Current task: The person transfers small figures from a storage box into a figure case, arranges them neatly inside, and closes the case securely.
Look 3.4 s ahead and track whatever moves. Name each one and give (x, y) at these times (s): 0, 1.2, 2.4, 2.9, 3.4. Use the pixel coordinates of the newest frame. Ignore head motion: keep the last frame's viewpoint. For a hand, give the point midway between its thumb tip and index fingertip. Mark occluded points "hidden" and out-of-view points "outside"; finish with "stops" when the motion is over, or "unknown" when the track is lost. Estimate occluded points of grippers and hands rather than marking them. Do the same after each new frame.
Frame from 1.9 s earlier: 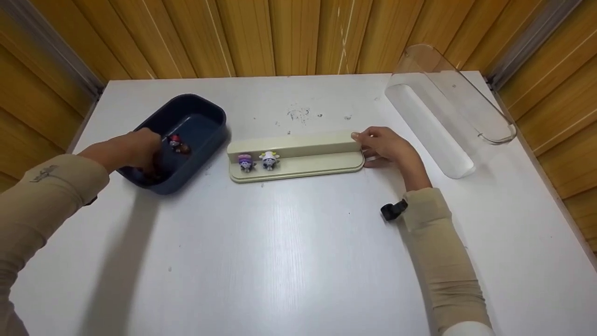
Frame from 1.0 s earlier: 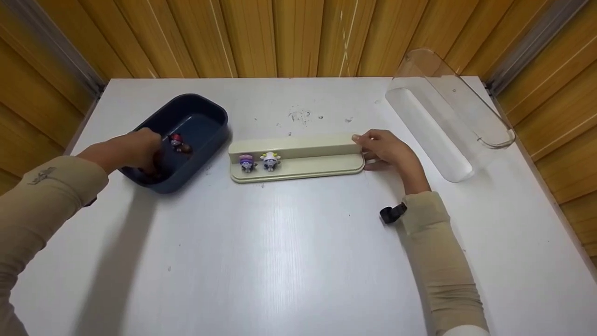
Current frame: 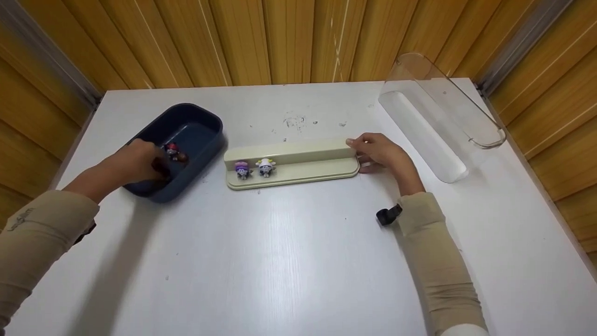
round brown figure: (160, 169) (162, 160) (169, 157) (176, 154) (185, 149)
left hand: (171, 178) (172, 171) (179, 166) (184, 163) (193, 153)

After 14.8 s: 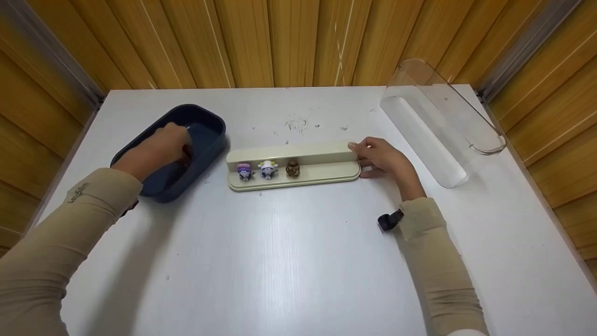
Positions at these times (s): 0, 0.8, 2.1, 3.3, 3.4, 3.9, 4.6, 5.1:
brown-haired figure in tan outfit: (185, 159) (185, 159) (185, 155) (195, 142) (197, 142) (204, 148) (225, 154) (232, 153)
left hand: (197, 162) (196, 163) (195, 161) (199, 143) (200, 144) (211, 151) (227, 156) (233, 154)

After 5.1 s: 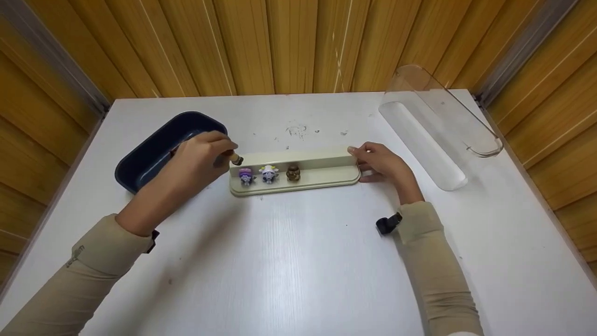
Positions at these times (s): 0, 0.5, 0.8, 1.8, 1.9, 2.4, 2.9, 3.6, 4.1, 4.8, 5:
brown-haired figure in tan outfit: (233, 158) (247, 164) (255, 166) (284, 171) (288, 171) (298, 174) (307, 176) (317, 175) (325, 172) (320, 167) (317, 167)
left hand: (234, 158) (252, 165) (262, 167) (289, 173) (292, 173) (303, 175) (312, 175) (324, 176) (334, 174) (329, 168) (327, 168)

